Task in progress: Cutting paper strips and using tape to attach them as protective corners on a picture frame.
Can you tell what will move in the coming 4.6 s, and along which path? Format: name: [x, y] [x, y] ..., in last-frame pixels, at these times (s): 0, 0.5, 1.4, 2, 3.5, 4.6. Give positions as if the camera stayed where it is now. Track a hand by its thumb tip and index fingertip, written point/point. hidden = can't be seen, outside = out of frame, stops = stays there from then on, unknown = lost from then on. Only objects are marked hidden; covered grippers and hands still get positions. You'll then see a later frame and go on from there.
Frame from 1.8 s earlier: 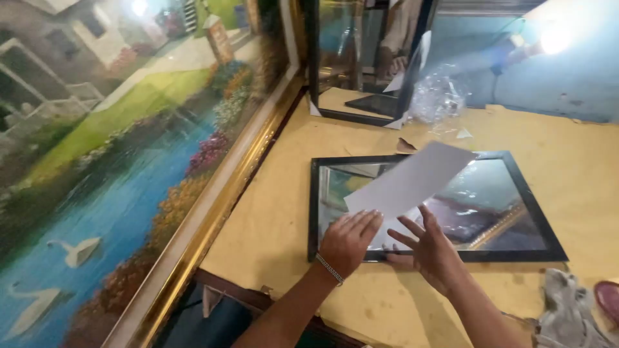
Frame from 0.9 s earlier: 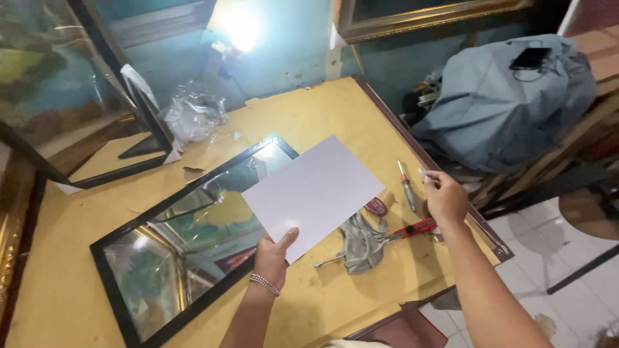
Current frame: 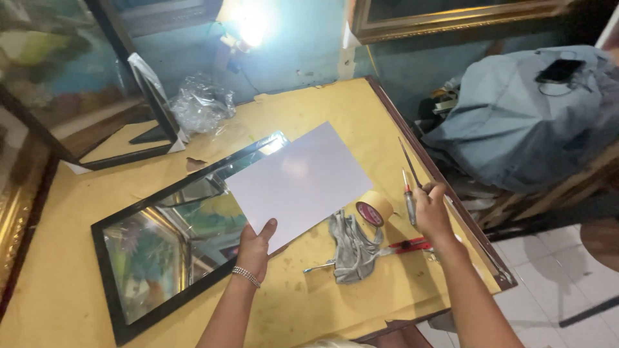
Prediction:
white paper sheet: [299, 185] [258, 186] [283, 216] stops
black-handled scissors: [419, 182] [291, 268] [272, 267] [272, 266] [268, 268] [271, 272]
left hand: [273, 221]/[263, 215] [242, 221]/[235, 209] [259, 246]/[247, 242] stops
right hand: [417, 191]/[425, 189] [296, 284]/[290, 279] [273, 271]/[276, 279] [274, 269]/[273, 280] [270, 271]/[270, 283] [272, 277]/[274, 286]

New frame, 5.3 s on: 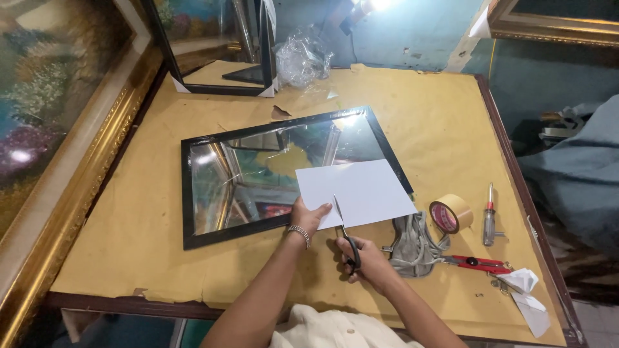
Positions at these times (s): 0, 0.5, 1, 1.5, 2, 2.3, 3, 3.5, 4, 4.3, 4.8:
white paper sheet: [355, 194] [352, 193] [345, 179] [360, 186] [356, 186] [356, 187] [360, 197] [353, 203] [363, 202] [352, 197] [353, 189]
black-handled scissors: [345, 235] [345, 236] [360, 235] [348, 214] [343, 207] [342, 201] [341, 198] [387, 190] [406, 195] [390, 195] [360, 202]
left hand: [331, 205]/[316, 197] [327, 204]/[313, 197] [325, 193]/[302, 182] [338, 200]/[323, 194] [335, 203]/[320, 200] [326, 197]/[321, 203] [328, 200]/[321, 204] [334, 200]/[324, 210] [338, 211]/[327, 208] [335, 213]/[328, 205] [331, 206]/[324, 196]
right hand: [336, 238]/[338, 250] [341, 240]/[330, 251] [361, 235]/[352, 254] [338, 218]/[342, 229] [334, 206]/[335, 222] [335, 195]/[335, 214] [333, 192]/[335, 210] [372, 186]/[378, 191] [390, 200]/[409, 194] [374, 205]/[393, 191] [346, 217]/[359, 200]

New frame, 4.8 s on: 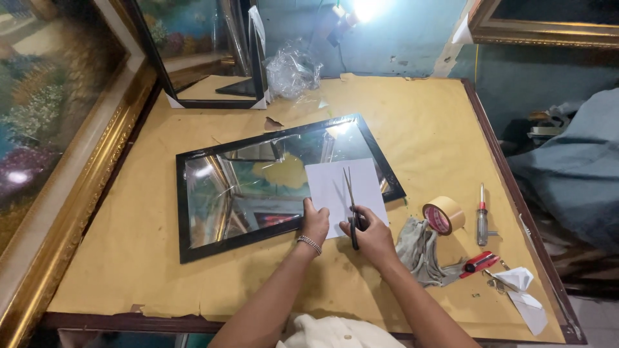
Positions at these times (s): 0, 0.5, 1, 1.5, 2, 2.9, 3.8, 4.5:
white paper sheet: [345, 196] [315, 165] [332, 168] [335, 170] [344, 181] [345, 180] [361, 195] [349, 204]
black-handled scissors: [352, 209] [352, 231] [348, 220] [348, 224] [350, 222] [357, 225] [361, 215] [354, 214]
left hand: [324, 214]/[318, 205] [304, 177]/[280, 172] [311, 187]/[300, 181] [314, 186]/[300, 180] [326, 194]/[314, 189] [328, 191]/[318, 185] [346, 206]/[334, 199] [346, 214]/[334, 206]
right hand: [339, 224]/[352, 207] [353, 250]/[346, 244] [340, 232]/[342, 230] [337, 235]/[340, 235] [338, 235]/[343, 234] [350, 231]/[354, 244] [347, 219]/[352, 231] [340, 213]/[345, 226]

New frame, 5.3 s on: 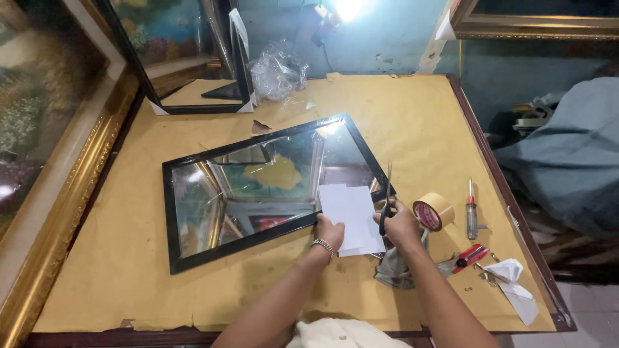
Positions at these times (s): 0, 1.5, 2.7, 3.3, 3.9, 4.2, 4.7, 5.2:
white paper sheet: [350, 219] [322, 182] [346, 217] [324, 189] [336, 202] [331, 187] [316, 181] [320, 179]
black-handled scissors: [387, 199] [389, 200] [341, 174] [354, 198] [366, 182] [357, 188] [356, 196] [355, 195]
left hand: [340, 226]/[326, 219] [332, 198]/[305, 190] [337, 228]/[333, 195] [335, 213]/[309, 187] [329, 221]/[323, 195] [337, 207]/[309, 179] [321, 183]/[298, 177] [321, 180]/[302, 192]
right hand: [372, 217]/[384, 204] [362, 198]/[382, 184] [346, 197]/[342, 165] [337, 210]/[350, 185] [348, 199]/[360, 171] [343, 200]/[353, 174] [338, 206]/[345, 178] [329, 213]/[347, 193]

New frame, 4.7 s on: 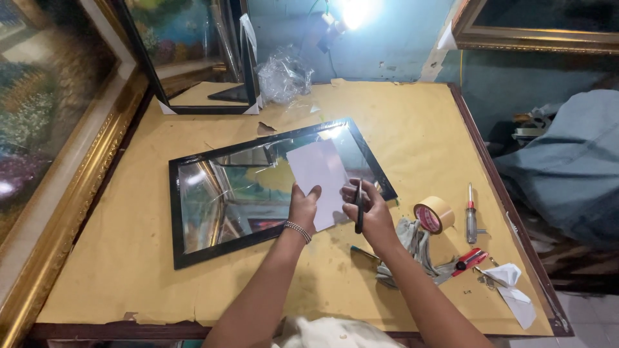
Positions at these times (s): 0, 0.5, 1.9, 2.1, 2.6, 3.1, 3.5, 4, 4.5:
white paper sheet: [321, 182] [324, 180] [315, 168] [315, 171] [327, 182] [298, 174] [306, 169] [337, 182] [345, 183]
black-handled scissors: [360, 197] [359, 196] [347, 217] [347, 219] [352, 216] [354, 226] [373, 233] [358, 210] [364, 204]
left hand: [325, 183]/[303, 177] [326, 181]/[306, 193] [310, 178]/[286, 175] [310, 179]/[286, 177] [325, 186]/[300, 181] [298, 180]/[280, 175] [301, 175]/[282, 169] [333, 190]/[318, 182] [347, 193]/[336, 188]
right hand: [342, 206]/[349, 180] [333, 213]/[350, 194] [337, 232]/[338, 227] [338, 236]/[340, 232] [341, 229]/[344, 228] [347, 242]/[350, 244] [373, 247]/[375, 251] [347, 218]/[353, 224] [356, 207]/[354, 219]

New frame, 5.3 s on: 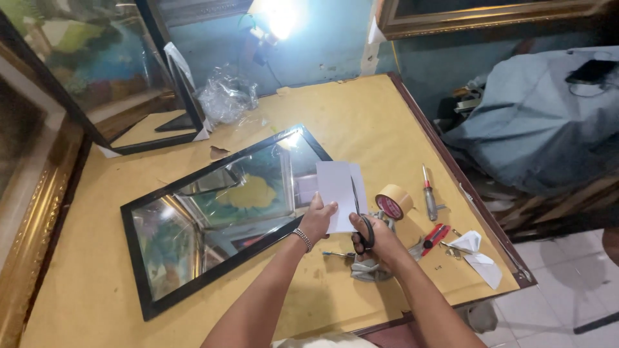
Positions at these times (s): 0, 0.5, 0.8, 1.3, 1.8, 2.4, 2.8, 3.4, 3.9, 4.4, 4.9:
white paper sheet: [340, 196] [395, 193] [418, 206] [374, 192] [282, 214] [302, 214] [311, 213] stops
black-handled scissors: [359, 214] [427, 202] [452, 204] [437, 193] [334, 245] [331, 247] [337, 245] [335, 239] [332, 240] [331, 240] [333, 246]
narrow white paper strip: hidden [423, 187] [418, 236] stops
left hand: [337, 202]/[332, 203] [392, 199]/[390, 191] [418, 215]/[413, 197] [387, 202]/[376, 192] [297, 215]/[291, 214] [314, 218]/[311, 217] [322, 217]/[318, 213] [322, 213]/[319, 212] [319, 214]/[318, 214] stops
right hand: [348, 212]/[352, 229] [415, 194]/[407, 212] [437, 198]/[429, 214] [413, 201]/[418, 197] [321, 255]/[321, 250] [315, 253]/[320, 253] [323, 250]/[327, 254] [321, 244]/[325, 252] [318, 246]/[324, 249] [319, 245]/[323, 253] [321, 251]/[326, 262]

